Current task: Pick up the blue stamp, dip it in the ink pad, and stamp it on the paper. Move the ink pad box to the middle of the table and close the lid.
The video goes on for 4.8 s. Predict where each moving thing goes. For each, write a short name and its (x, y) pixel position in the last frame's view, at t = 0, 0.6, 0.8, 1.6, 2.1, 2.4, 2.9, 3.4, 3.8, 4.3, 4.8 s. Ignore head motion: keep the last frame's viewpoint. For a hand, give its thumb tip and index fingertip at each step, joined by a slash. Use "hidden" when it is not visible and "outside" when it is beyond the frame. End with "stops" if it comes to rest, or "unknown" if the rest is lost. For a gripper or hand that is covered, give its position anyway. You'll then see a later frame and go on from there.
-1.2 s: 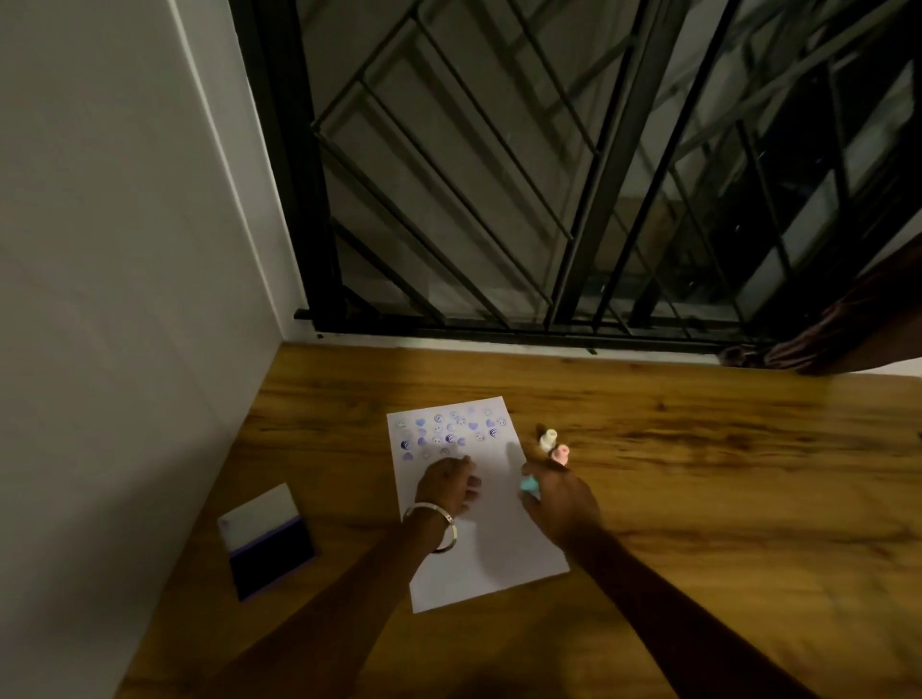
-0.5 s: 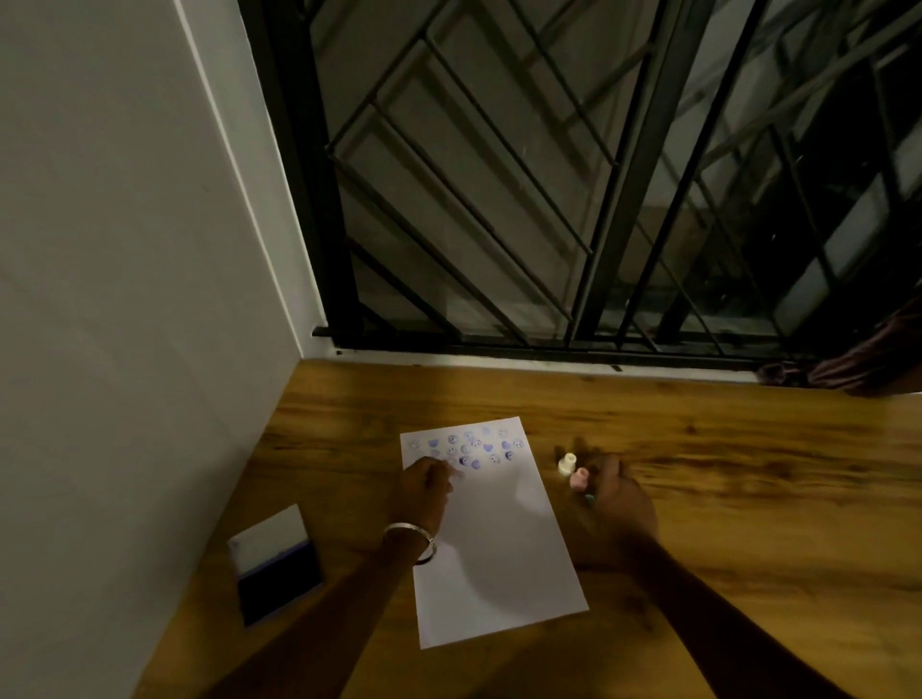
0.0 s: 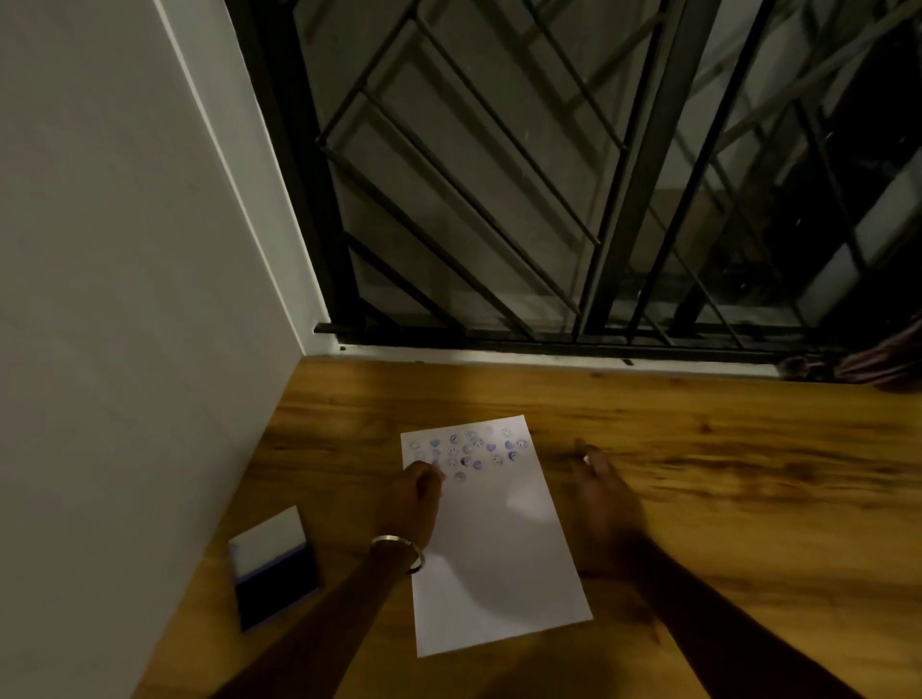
pale yellow stamp: (588, 458) (618, 456) (627, 456) stops
ink pad box with lid: (274, 566) (274, 566) (274, 566) (274, 566) (274, 566) (274, 566) (251, 582) (246, 584) (236, 609) (253, 602) (260, 605)
left hand: (435, 469)/(442, 484) (431, 472)/(439, 483) (431, 480)/(431, 488) (451, 553)/(442, 496) (384, 510)/(379, 494) (264, 529)/(251, 526) (216, 541)/(221, 535) (214, 569)/(220, 554) (207, 589)/(221, 563) (248, 607)/(239, 575) (269, 615)/(247, 563)
right hand: (569, 468)/(577, 449) (606, 462)/(615, 436) (573, 463)/(577, 430) (508, 547)/(520, 504) (461, 523)/(468, 490) (335, 526)/(345, 489) (270, 525)/(275, 508) (281, 527)/(283, 514) (263, 541)/(281, 568) (279, 577)/(270, 552) (293, 608)/(278, 557)

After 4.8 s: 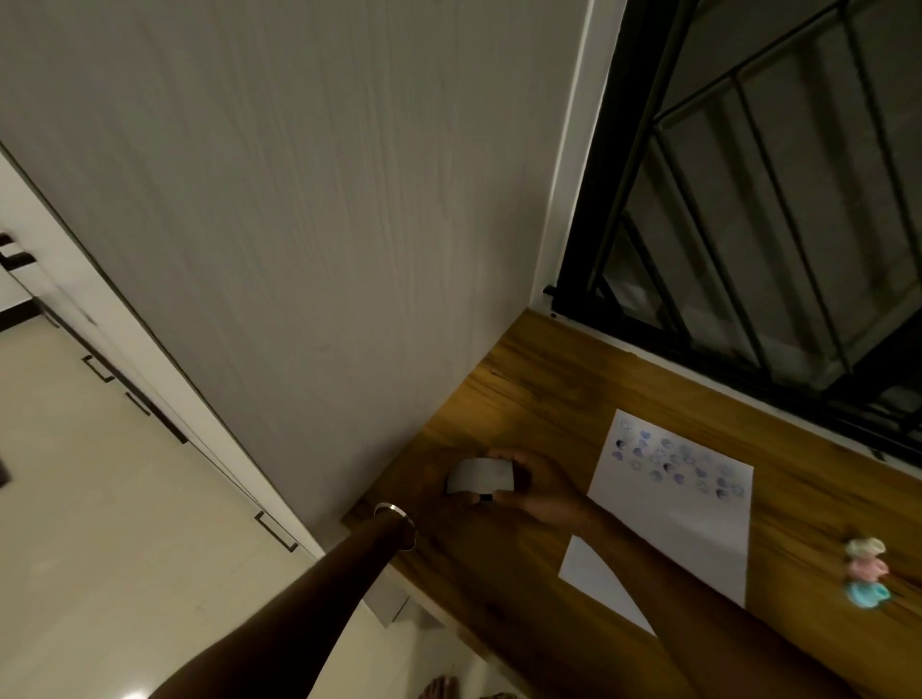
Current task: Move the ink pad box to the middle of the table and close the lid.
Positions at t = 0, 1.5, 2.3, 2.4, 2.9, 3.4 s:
ink pad box with lid: (481, 478) (487, 477) (742, 555) (780, 578) (904, 654) (907, 649)
left hand: (479, 491)/(470, 445) (475, 500)/(467, 439) (719, 575)/(721, 524) (753, 596)/(758, 548) (864, 663)/(864, 610) (866, 670)/(859, 605)
right hand: (492, 496)/(489, 453) (500, 499)/(497, 447) (727, 582)/(732, 539) (766, 614)/(774, 561) (911, 697)/(911, 641) (914, 683)/(910, 632)

